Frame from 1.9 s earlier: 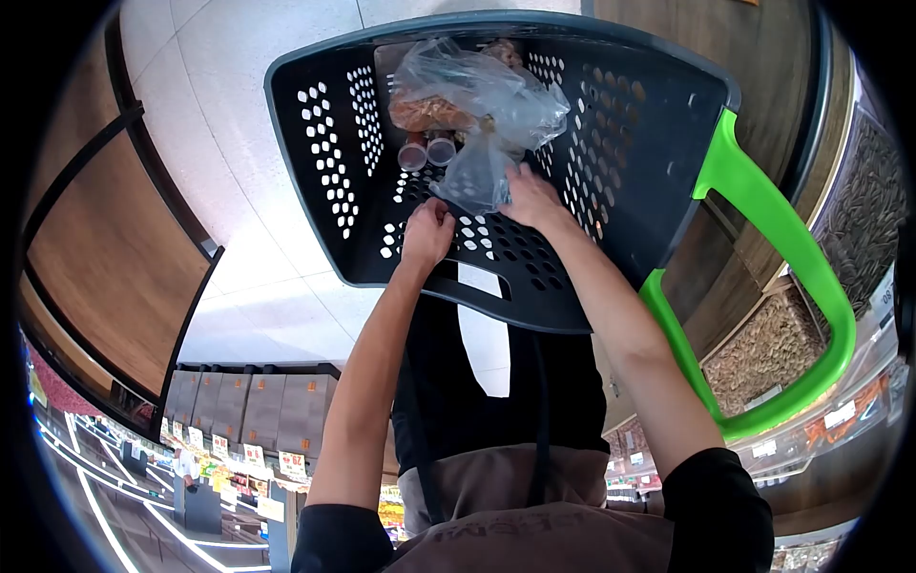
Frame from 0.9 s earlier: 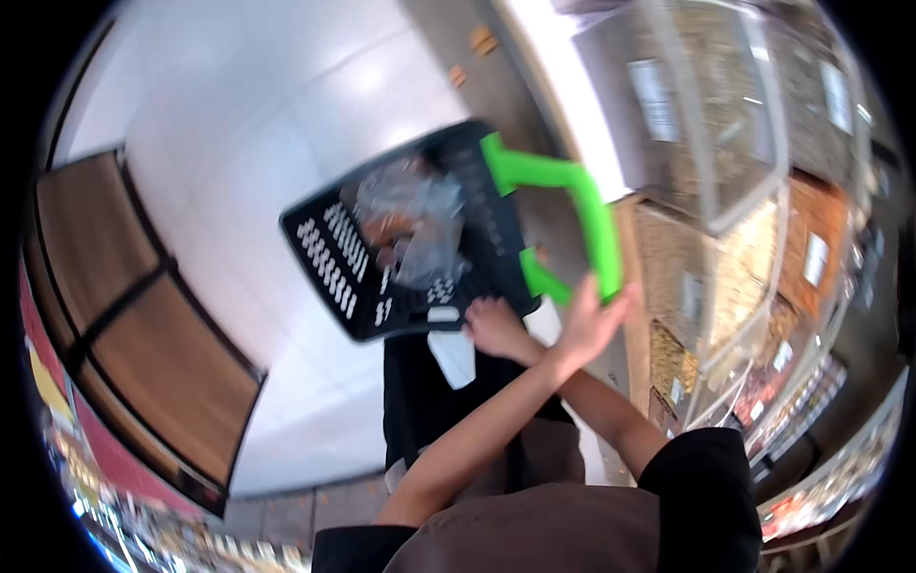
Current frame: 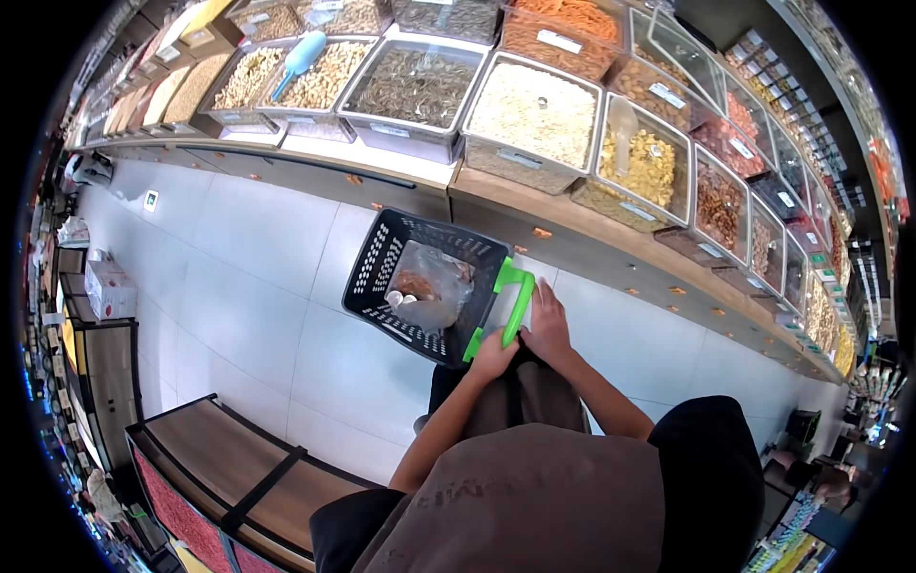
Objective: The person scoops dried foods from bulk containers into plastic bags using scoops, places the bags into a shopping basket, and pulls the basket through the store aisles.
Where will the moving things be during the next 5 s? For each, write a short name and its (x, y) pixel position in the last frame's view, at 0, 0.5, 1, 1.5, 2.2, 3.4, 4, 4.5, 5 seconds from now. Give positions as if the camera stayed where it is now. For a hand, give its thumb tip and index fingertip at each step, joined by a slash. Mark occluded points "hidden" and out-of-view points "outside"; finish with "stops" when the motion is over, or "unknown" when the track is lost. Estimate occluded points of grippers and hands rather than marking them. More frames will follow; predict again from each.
black shopping basket with green handle: (426, 286) (465, 304) (494, 336) (517, 355) (586, 350) (700, 361) (718, 363) (734, 377) (729, 394)
clear plastic bag for dried plums: (441, 286) (467, 308) (484, 334) (498, 354) (557, 346) (668, 356) (689, 359) (708, 371) (707, 385)
plastic bag of orange-brown dried food: (415, 282) (441, 286) (479, 301) (516, 322) (573, 333) (672, 347) (694, 352) (711, 369) (708, 389)
left hand: (517, 338)/(512, 332) (527, 395)/(516, 387) (476, 452)/(473, 441) (445, 416)/(458, 411) (548, 347)/(550, 341) (716, 352)/(713, 350) (744, 355)/(741, 354) (770, 355)/(780, 346) (769, 369)/(765, 367)
right hand: (522, 325)/(538, 289) (547, 374)/(550, 348) (494, 452)/(500, 449) (450, 435)/(458, 433) (533, 377)/(533, 384) (710, 376)/(705, 383) (739, 377)/(734, 383) (763, 369)/(756, 376) (774, 367)/(769, 374)

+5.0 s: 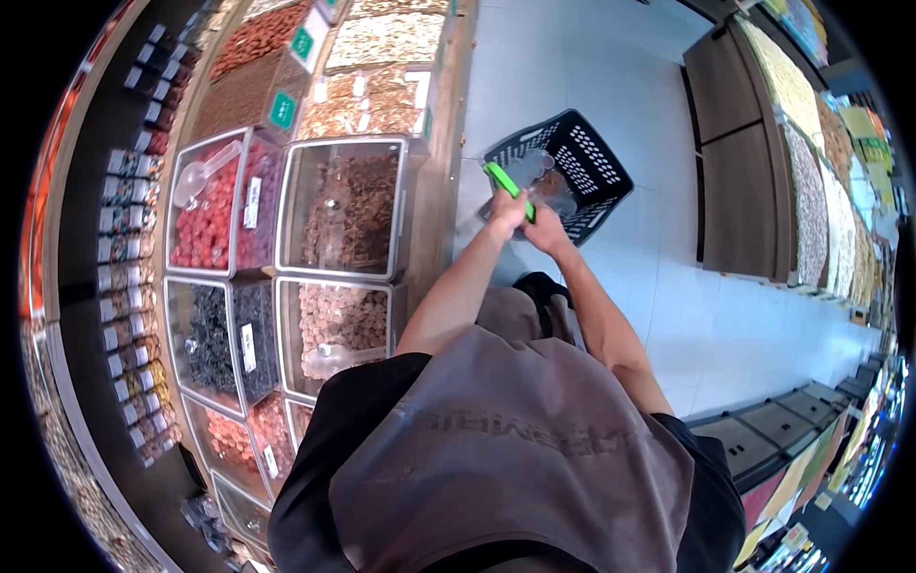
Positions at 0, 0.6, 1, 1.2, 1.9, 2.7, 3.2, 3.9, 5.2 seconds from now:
black shopping basket with green handle: (558, 179) (539, 199) (531, 202) stops
clear plastic bag for dried plums: (544, 193) (519, 203) (510, 206) (510, 206) (510, 206) (510, 206) (524, 207) (526, 217) (542, 197)
plastic bag of orange-brown dried food: (550, 186) (586, 204) (538, 208) (538, 208) (538, 208) (553, 204) (551, 200) stops
left hand: (520, 189)/(517, 194) (485, 161)/(476, 161) (503, 211)/(481, 178) (499, 276)/(482, 262) (518, 229)/(506, 229) (541, 197)/(532, 189) (546, 225)/(546, 225) (550, 243)/(548, 245) (529, 209)/(503, 186)
right hand: (519, 217)/(531, 212) (619, 287)/(620, 294) (634, 288)/(635, 297) (625, 274)/(629, 284) (562, 235)/(566, 236) (571, 210)/(570, 214) (556, 210)/(560, 224) (551, 228)/(549, 227) (585, 189)/(589, 196)

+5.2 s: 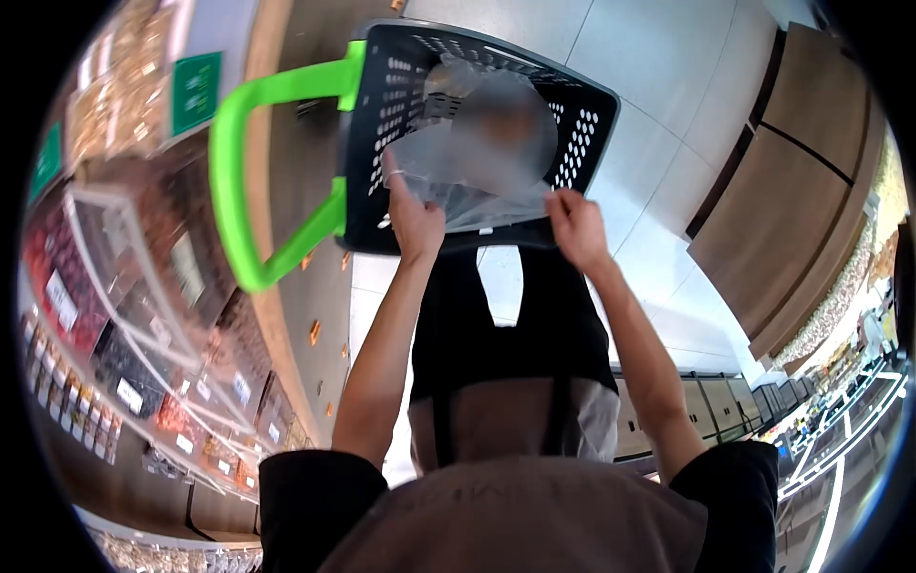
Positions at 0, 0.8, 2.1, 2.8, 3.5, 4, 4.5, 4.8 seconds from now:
clear plastic bag for dried plums: (469, 169) (500, 477) (313, 510) (233, 440) (246, 431) (249, 434) (210, 496) (198, 481)
clear bin lid with knob: (190, 376) (190, 376) (190, 376) (188, 397) (126, 408) (113, 326) (109, 384) (119, 470)
left hand: (428, 203)/(387, 153) outside (302, 506)/(281, 496) (244, 452)/(238, 456) (250, 448)/(247, 444) (249, 449)/(247, 444) (193, 510)/(184, 493) (173, 501)/(152, 488)
right hand: (550, 196)/(553, 206) (543, 430)/(586, 370) (303, 550)/(288, 545) (184, 418)/(176, 404) (119, 419)/(108, 409) (104, 325)/(96, 310) (106, 377)/(80, 350) (178, 495)/(148, 462)

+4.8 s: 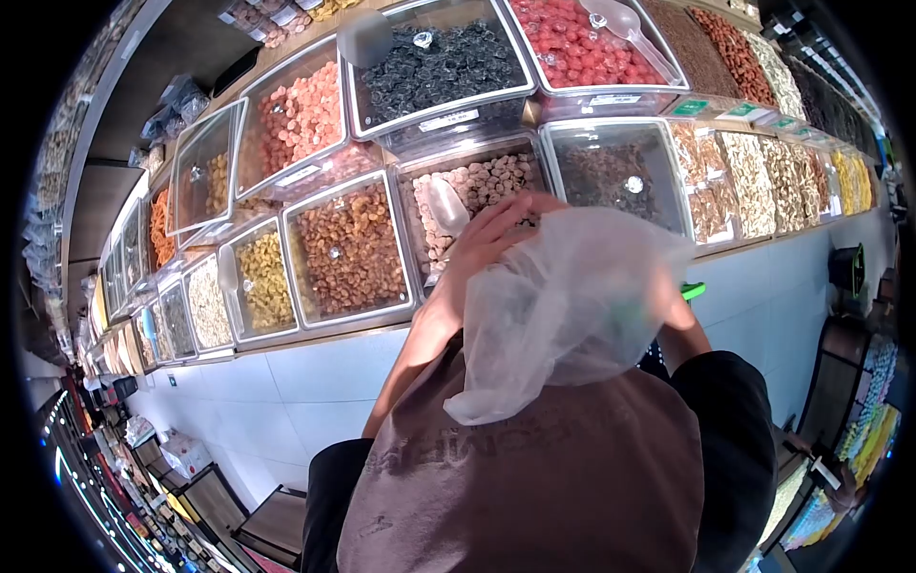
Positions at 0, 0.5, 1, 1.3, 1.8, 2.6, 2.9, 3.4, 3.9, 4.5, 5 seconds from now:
clear plastic bag for dried plums: (558, 301) (479, 208) (469, 219) (484, 226) (487, 221) (484, 219) (476, 186) (291, 221) (239, 294) (317, 265) (302, 264)
clear bin lid with knob: (618, 183) (618, 183) (618, 183) (618, 183) (618, 183) (618, 183) (618, 183) (618, 183) (616, 192) (552, 212) (473, 215)
left hand: (533, 259)/(538, 219) (503, 259)/(502, 247) (461, 274)/(475, 278) (451, 260)/(476, 263) (450, 261)/(447, 252) (418, 248)/(417, 255) (365, 218)/(362, 221) (155, 331)/(158, 325) (189, 352)/(190, 349) (404, 250)/(391, 233) (377, 254)/(361, 239)
right hand: (560, 278)/(541, 210) (516, 267)/(508, 258) (508, 247)/(491, 255) (506, 256)/(485, 256) (526, 226)/(510, 233) (540, 219)/(540, 212) (571, 148)/(569, 142) (567, 152)/(568, 89) (618, 184)/(636, 171) (556, 209)/(567, 196) (463, 215)/(477, 201)

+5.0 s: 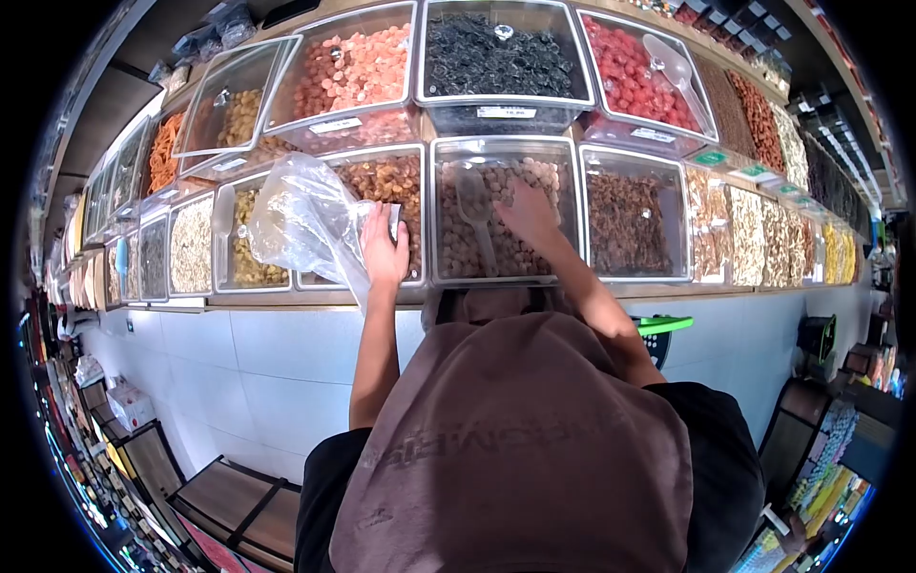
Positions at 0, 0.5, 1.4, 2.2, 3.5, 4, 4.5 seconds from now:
black shopping basket with green handle: (654, 344) (654, 344) (640, 382) (604, 373) (554, 394) (577, 397) (595, 410)
clear plastic bag for dried plums: (308, 222) (321, 230) (385, 208) (410, 203) stops
plastic bag of orange-brown dried food: hidden hidden hidden (587, 370) hidden (569, 404) (594, 429)
left hand: (401, 224)/(387, 205) (440, 226)/(417, 195) (500, 222)/(491, 174) (453, 331)/(449, 329) (366, 425)/(359, 421) (442, 442)/(444, 434) (537, 403)/(570, 388)
right hand: (499, 205)/(514, 194) (496, 208)/(511, 196) (666, 325)/(681, 337) (648, 316)/(641, 320) (533, 395)/(533, 399) (514, 429)/(531, 427) (560, 478)/(560, 474)

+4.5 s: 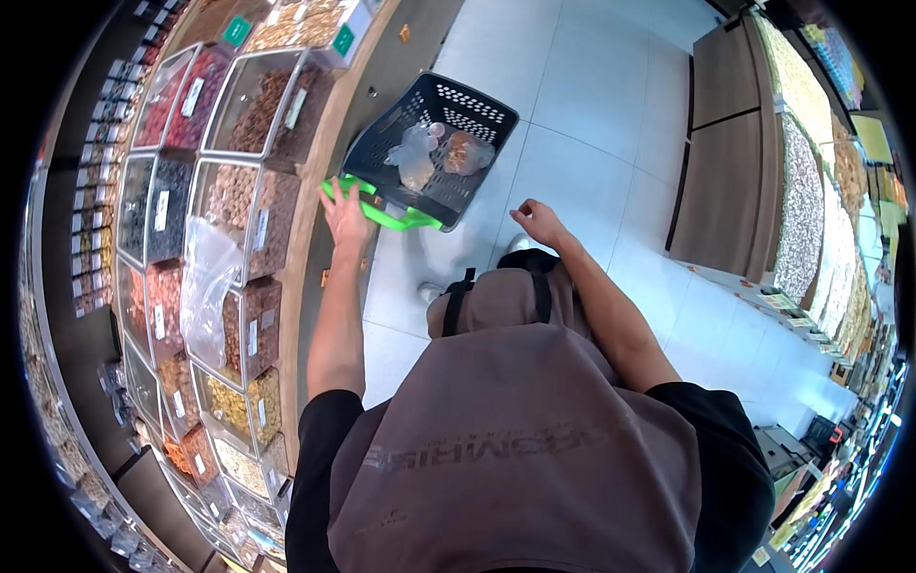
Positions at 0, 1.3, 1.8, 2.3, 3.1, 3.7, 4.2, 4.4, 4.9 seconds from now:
black shopping basket with green handle: (432, 150) (431, 61) (441, 29) (460, 7) outside outside stops
plastic bag of orange-brown dried food: (464, 153) (438, 61) (449, 27) (470, 6) outside outside outside outside outside
left hand: (368, 220)/(355, 182) (419, 116)/(426, 93) (425, 73)/(431, 54) (439, 39)/(445, 25) (430, 19)/(440, 11) outside outside outside outside
right hand: (511, 211)/(521, 209) (434, 112)/(443, 112) (443, 73)/(447, 74) (447, 45)/(458, 48) (439, 17)/(450, 25) outside/(442, 7) outside/(430, 3) outside/(428, 6) (435, 8)/(448, 18)

